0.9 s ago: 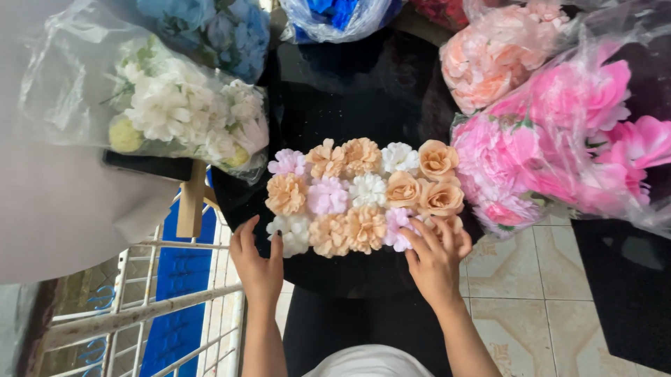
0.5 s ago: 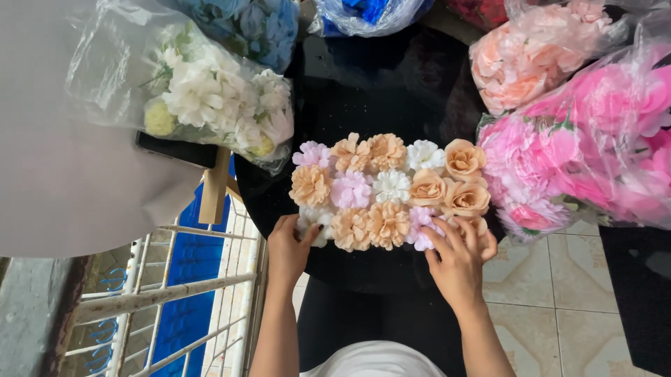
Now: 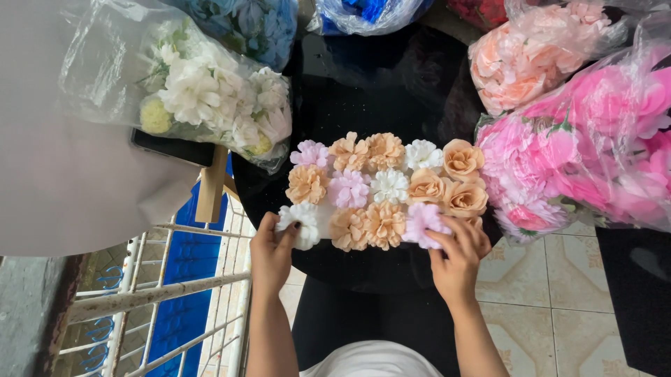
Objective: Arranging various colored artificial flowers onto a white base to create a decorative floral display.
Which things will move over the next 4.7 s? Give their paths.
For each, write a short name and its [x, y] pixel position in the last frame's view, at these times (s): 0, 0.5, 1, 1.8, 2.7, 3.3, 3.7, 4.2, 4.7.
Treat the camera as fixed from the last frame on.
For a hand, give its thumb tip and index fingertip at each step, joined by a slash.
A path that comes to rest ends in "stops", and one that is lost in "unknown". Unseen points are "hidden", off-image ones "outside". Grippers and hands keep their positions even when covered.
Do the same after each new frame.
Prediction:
white artificial flower: [300, 224] [426, 229] [423, 223] [412, 225] stops
lilac artificial flower: [424, 224] [487, 235] [483, 237] [382, 252] [294, 228] stops
left hand: [295, 228]/[291, 229] [402, 231]/[413, 216] [399, 225]/[403, 223] [384, 254]/[384, 243] [303, 221]/[291, 207] [292, 193]/[282, 182] [313, 189]/[316, 192] [308, 176]/[305, 171] [368, 170]/[359, 169]
right hand: [434, 238]/[428, 236] [480, 253]/[489, 261] [475, 254]/[484, 256] [392, 262]/[388, 264] [388, 248]/[408, 221] [387, 248]/[393, 230] [380, 248]/[381, 236] [373, 251]/[371, 244] [359, 236]/[355, 234]

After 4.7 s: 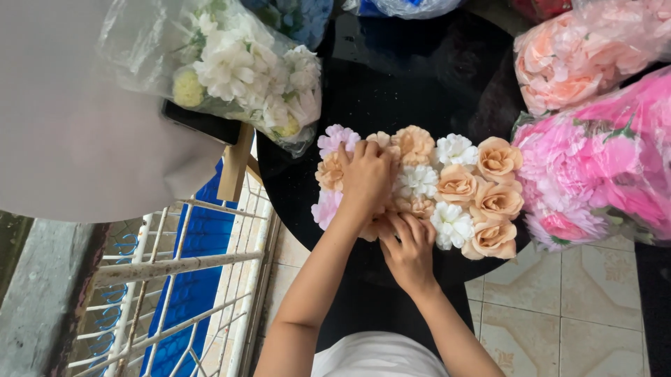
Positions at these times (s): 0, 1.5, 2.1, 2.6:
left hand: [397, 162]/[388, 161] [428, 174]/[422, 155] [372, 149]/[373, 138] [370, 153]/[363, 131]
right hand: [382, 229]/[378, 226] [459, 235]/[455, 233] [450, 222]/[446, 213] [417, 167]/[407, 140]

